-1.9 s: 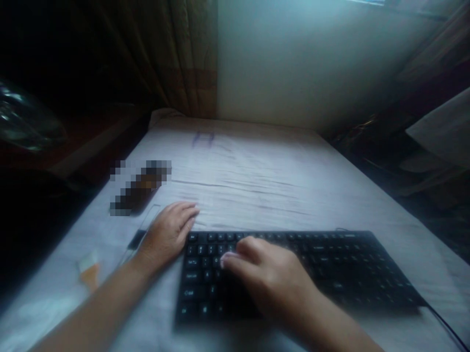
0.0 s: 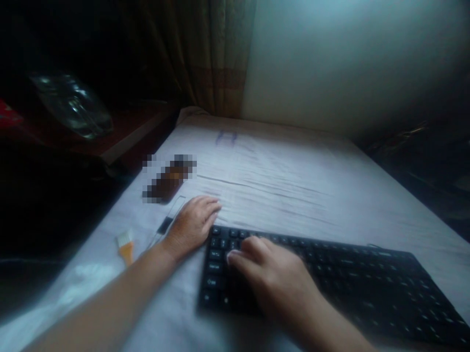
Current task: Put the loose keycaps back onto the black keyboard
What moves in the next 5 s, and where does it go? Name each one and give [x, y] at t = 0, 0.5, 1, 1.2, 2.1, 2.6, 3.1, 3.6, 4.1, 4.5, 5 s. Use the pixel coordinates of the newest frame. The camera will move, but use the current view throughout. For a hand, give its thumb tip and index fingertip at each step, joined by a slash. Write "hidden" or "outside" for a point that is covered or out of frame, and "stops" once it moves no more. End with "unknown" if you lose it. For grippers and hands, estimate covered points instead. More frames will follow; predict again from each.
black keyboard: [323, 284] [323, 284] [323, 284] [323, 284] [323, 284] [323, 284] [323, 284] [330, 290] [334, 293] [346, 297] [353, 299]
small white cleaning wipe: [233, 255] [277, 261] [269, 256] [285, 258] [310, 261] [328, 266] [316, 264] [314, 258] [313, 266] [287, 267] [289, 269]
left hand: [215, 213]/[222, 208] [215, 213]/[221, 207] [216, 213]/[221, 207] [216, 213]/[220, 207] [217, 213]/[220, 207] [217, 214]/[219, 206] [217, 214]/[219, 207] [219, 217]/[222, 208] [221, 219]/[223, 208] [223, 218]/[225, 207] [223, 222]/[237, 205]
right hand: [242, 258]/[232, 259] [297, 268]/[275, 264] [280, 263]/[265, 258] [305, 267]/[281, 259] [328, 273]/[303, 262] [349, 278]/[322, 265] [338, 276]/[316, 266] [333, 271]/[311, 261] [331, 277]/[310, 268] [298, 274]/[285, 270] [305, 278]/[287, 273]

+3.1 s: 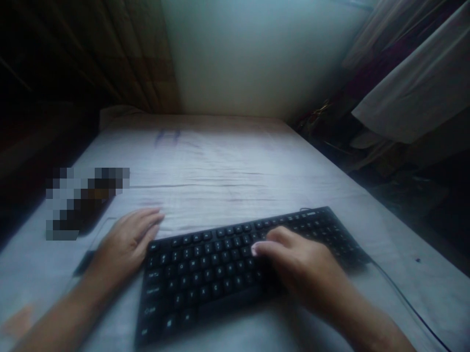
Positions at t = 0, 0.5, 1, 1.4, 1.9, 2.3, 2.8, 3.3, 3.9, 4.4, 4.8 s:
black keyboard: [261, 268] [264, 271] [268, 271] [276, 273] [280, 272] stops
small white cleaning wipe: [258, 247] [253, 243] [255, 250] [228, 262] [229, 265] [231, 266] [208, 273] [183, 280] [179, 298] [207, 292] [203, 289]
left hand: [157, 229]/[163, 218] [160, 231]/[166, 218] [163, 232]/[167, 218] [165, 230]/[169, 217] [165, 235]/[179, 211] [170, 237]/[185, 213] [174, 235]/[185, 214] stops
right hand: [275, 251]/[258, 249] [269, 250]/[251, 247] [269, 255]/[253, 253] [237, 267]/[228, 266] [241, 269]/[229, 269] [243, 270]/[231, 270] [215, 278]/[208, 277] [192, 281]/[183, 282] [187, 300]/[181, 302] [217, 296]/[206, 295] [213, 294]/[202, 291]

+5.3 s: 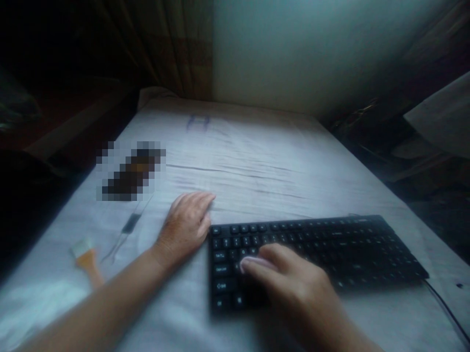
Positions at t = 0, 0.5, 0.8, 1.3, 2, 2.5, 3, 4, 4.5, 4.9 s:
black keyboard: [314, 259] [314, 259] [322, 259] [324, 260] [309, 247] stops
small white cleaning wipe: [250, 261] [251, 263] [265, 258] [266, 257] [236, 237] [260, 240] [253, 240] [283, 241] [285, 241] [280, 244]
left hand: [206, 213]/[215, 197] [207, 215]/[217, 204] [219, 282]/[229, 219] [202, 317]/[232, 232] [200, 258]/[208, 198] [201, 210]/[204, 206] stops
right hand: [260, 266]/[245, 264] [260, 265]/[247, 266] [275, 262]/[258, 263] [275, 261]/[259, 263] [242, 244]/[232, 242] [270, 242]/[256, 241] [258, 245]/[248, 242] [290, 246]/[275, 242] [294, 249]/[279, 241] [288, 251]/[272, 244]

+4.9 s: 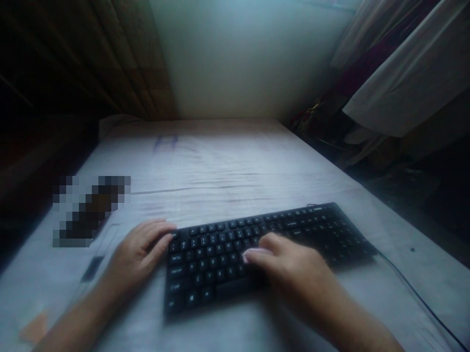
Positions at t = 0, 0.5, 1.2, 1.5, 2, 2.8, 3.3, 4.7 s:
small white cleaning wipe: [253, 253] [257, 252] [266, 250] [291, 244] [288, 242] [295, 238] [318, 232] [294, 254]
right hand: [261, 259]/[245, 256] [268, 260]/[252, 254] [282, 254]/[263, 253] [306, 247]/[285, 248] [302, 246]/[282, 247] [309, 242]/[290, 243] [328, 237]/[310, 237] [311, 255]/[292, 261]

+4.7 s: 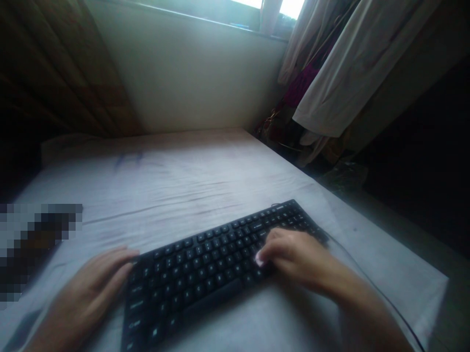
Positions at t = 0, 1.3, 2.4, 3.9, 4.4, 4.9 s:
smartphone: [34, 250] [34, 250] [34, 250] hidden outside [4, 245]
small white cleaning wipe: [261, 257] [233, 257] [212, 267] [198, 289] stops
right hand: [275, 255]/[259, 264] [245, 256]/[233, 261] [223, 268]/[211, 271] [212, 287]/[197, 293] stops

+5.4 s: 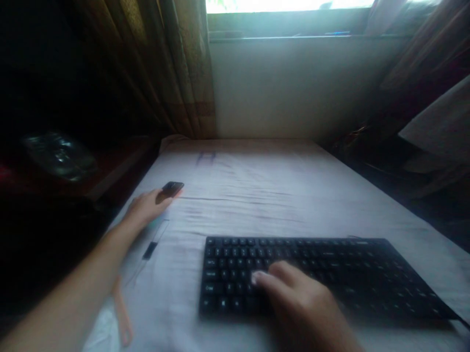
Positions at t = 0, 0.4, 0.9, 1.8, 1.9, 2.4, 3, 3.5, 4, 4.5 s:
smartphone: [166, 194] [164, 197] [159, 205] stops
small white cleaning wipe: [257, 277] [235, 280] [207, 272] [227, 291] [233, 287] [237, 287] [256, 290] [301, 289] [311, 286] [311, 288]
left hand: [171, 198]/[164, 192] [175, 202]/[165, 192] [204, 245]/[215, 236] [206, 246]/[216, 238] [206, 246]/[215, 238] [206, 246]/[214, 237] [203, 247]/[211, 240] [203, 247]/[211, 240] [206, 246]/[209, 240] [200, 246]/[206, 239]
right hand: [275, 282]/[258, 279] [245, 283]/[235, 284] [217, 280]/[207, 278] [239, 299]/[227, 292] [248, 300]/[235, 291] [247, 292]/[236, 289] [267, 296]/[253, 291] [316, 296]/[294, 291] [332, 301]/[304, 288] [322, 301]/[300, 290]

